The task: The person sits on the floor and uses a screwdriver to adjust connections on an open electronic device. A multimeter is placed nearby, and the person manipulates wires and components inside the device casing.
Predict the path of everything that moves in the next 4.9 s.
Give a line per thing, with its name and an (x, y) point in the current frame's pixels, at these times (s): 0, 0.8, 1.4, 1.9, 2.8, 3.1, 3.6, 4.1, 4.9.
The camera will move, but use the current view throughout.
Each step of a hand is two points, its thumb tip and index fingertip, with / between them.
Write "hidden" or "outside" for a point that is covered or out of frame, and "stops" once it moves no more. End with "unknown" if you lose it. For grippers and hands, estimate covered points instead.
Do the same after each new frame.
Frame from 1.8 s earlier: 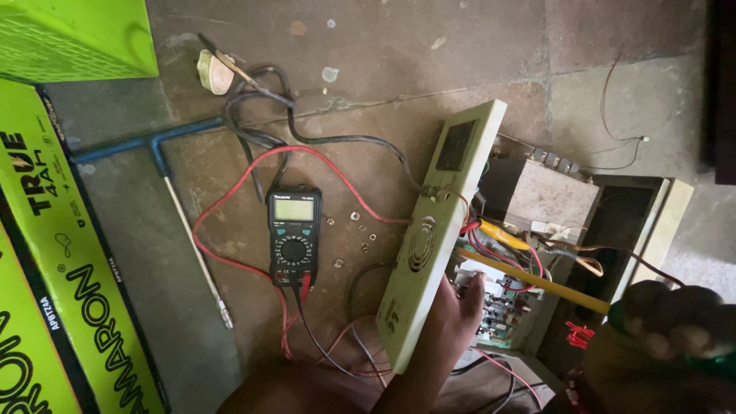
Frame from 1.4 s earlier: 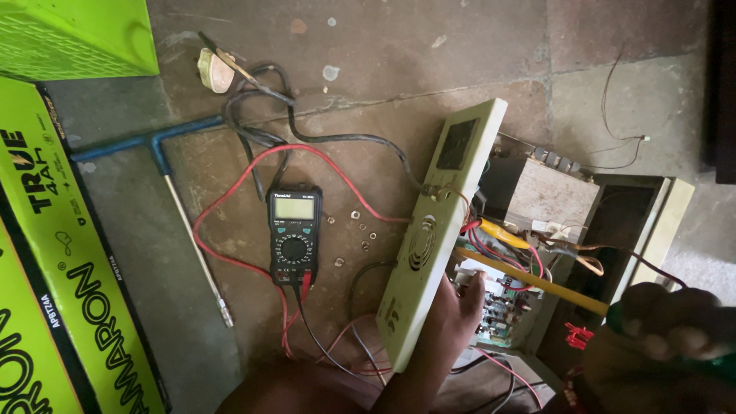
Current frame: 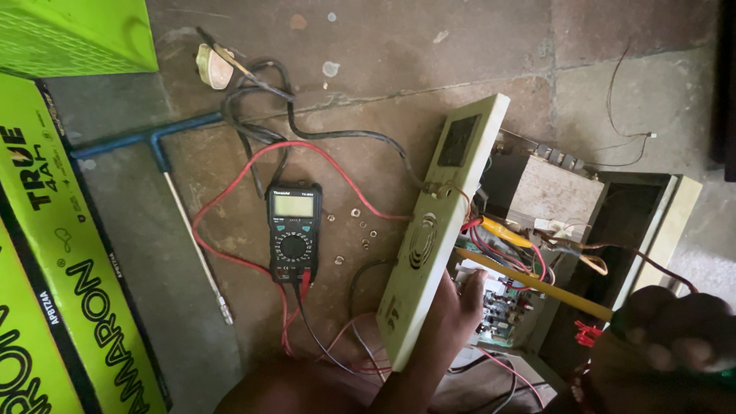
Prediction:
green-handled screwdriver with yellow shaft: (603, 312) (609, 318) (592, 323) (648, 363) (614, 376) (593, 369) (590, 358) (592, 343) (611, 285)
left hand: (483, 274)/(445, 246) (484, 274)/(448, 247) (482, 275)/(440, 240) (484, 273)/(438, 229) (475, 271)/(431, 233) (475, 272)/(438, 248) stops
right hand: (716, 396)/(679, 359) (669, 362)/(657, 328) (689, 375)/(689, 331) (680, 388)/(710, 337) (610, 377)/(715, 355) (599, 370)/(699, 351) (594, 360)/(698, 340) (596, 346)/(702, 335) (638, 308)/(643, 265)

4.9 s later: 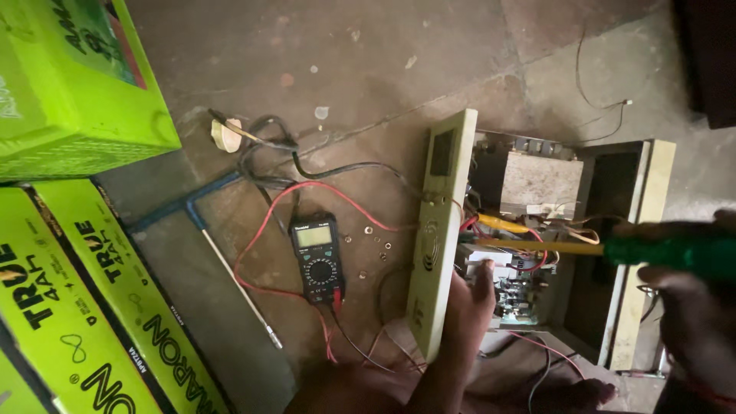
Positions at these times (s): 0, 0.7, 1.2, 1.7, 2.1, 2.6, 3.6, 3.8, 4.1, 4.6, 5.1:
green-handled screwdriver with yellow shaft: (609, 250) (593, 208) (601, 204) (609, 204) (608, 235) (602, 263) (581, 275) (580, 273) (580, 276) stops
right hand: (635, 266)/(635, 227) (630, 207)/(618, 190) (639, 204)/(619, 195) (649, 210)/(663, 182) (647, 233)/(715, 187) (652, 261)/(704, 216) (598, 266)/(670, 223) (594, 267)/(669, 223) (589, 266)/(665, 225) (586, 271)/(666, 227) (582, 272)/(662, 230)

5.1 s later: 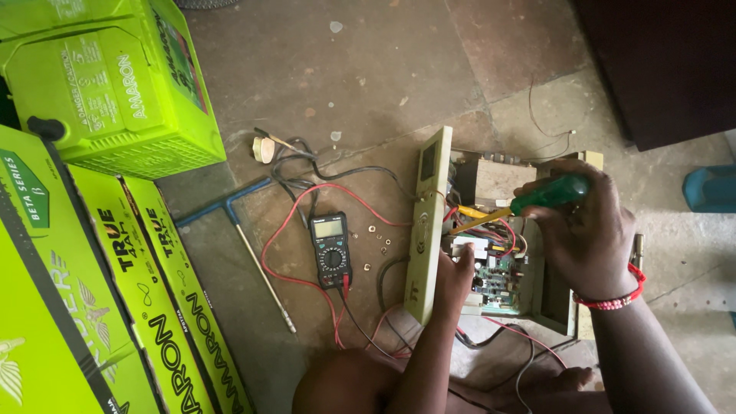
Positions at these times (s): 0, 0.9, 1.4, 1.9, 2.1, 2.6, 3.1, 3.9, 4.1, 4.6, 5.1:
green-handled screwdriver with yellow shaft: (519, 206) (521, 211) (529, 215) (544, 222) (511, 209) (517, 205) (520, 202) (514, 193) (515, 193) (520, 193) (552, 206)
right hand: (521, 202)/(559, 162) (525, 208)/(563, 172) (550, 210)/(576, 174) (571, 222)/(603, 188) (531, 210)/(555, 171) (539, 197)/(569, 168) (544, 199)/(569, 165) (526, 191)/(561, 156) (525, 188)/(560, 155) (540, 185)/(571, 151) (580, 199)/(625, 167)

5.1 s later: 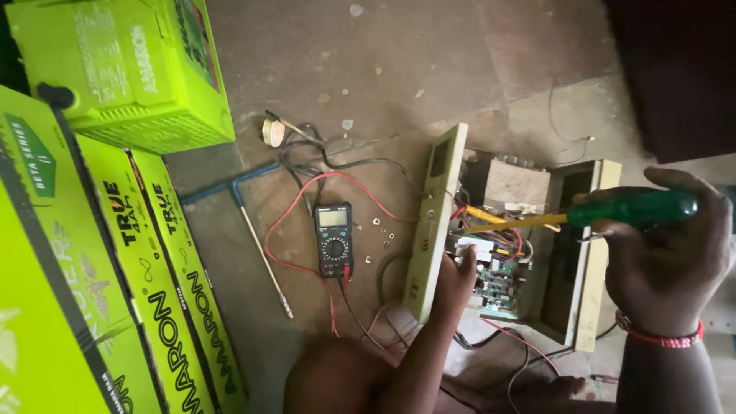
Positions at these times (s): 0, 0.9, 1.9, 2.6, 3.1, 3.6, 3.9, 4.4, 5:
green-handled screwdriver with yellow shaft: (574, 216) outside outside outside outside outside outside outside outside
left hand: (477, 248)/(442, 235) (522, 329)/(537, 325) (467, 384)/(474, 371) (468, 357)/(481, 346) (494, 229)/(510, 224) (486, 216)/(504, 212) (490, 222)/(508, 216) (492, 221)/(513, 219) (497, 226)/(515, 224)
right hand: (606, 212)/(658, 182) outside outside outside outside outside outside outside outside

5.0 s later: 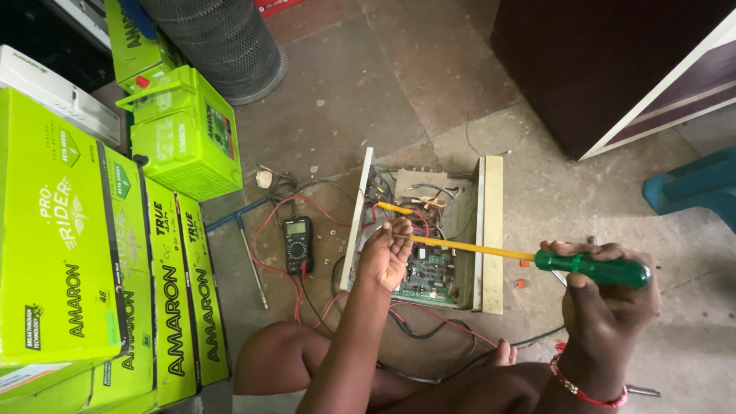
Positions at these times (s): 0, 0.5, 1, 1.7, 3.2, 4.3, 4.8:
green-handled screwdriver with yellow shaft: (542, 260) (541, 258) (540, 255) (480, 247) (372, 182) (369, 189) (354, 187)
left hand: (387, 225)/(399, 222) (384, 224)/(396, 220) (380, 223)/(397, 219) (373, 236)/(391, 234) (372, 252)/(351, 237) (380, 250)/(360, 238) (380, 248)/(363, 237)
right hand: (574, 271)/(596, 265) (572, 266)/(605, 254) (574, 260)/(607, 256) (506, 249)/(533, 243) (379, 182)/(403, 163) (379, 195)/(387, 172) (363, 191)/(368, 172)

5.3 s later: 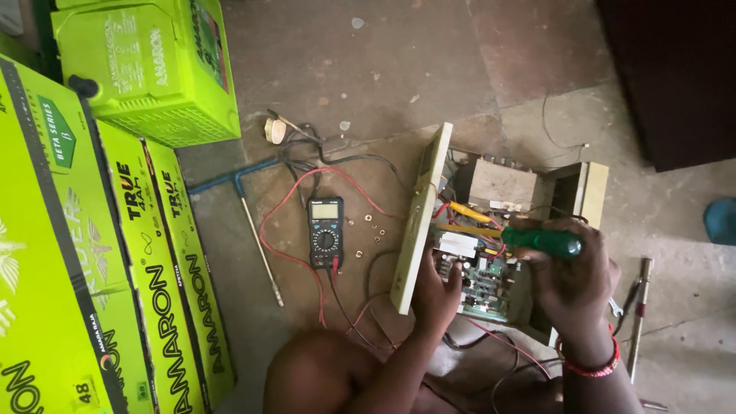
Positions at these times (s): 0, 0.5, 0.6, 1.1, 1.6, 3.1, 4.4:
green-handled screwdriver with yellow shaft: (509, 236) (506, 235) (507, 234) (508, 234) (528, 248) (506, 240) (493, 240)
right hand: (522, 246)/(552, 223) (519, 242)/(548, 223) (519, 241)/(548, 221) (524, 244)/(553, 222) (552, 260)/(583, 243) (528, 248)/(559, 223) (510, 246)/(538, 219)

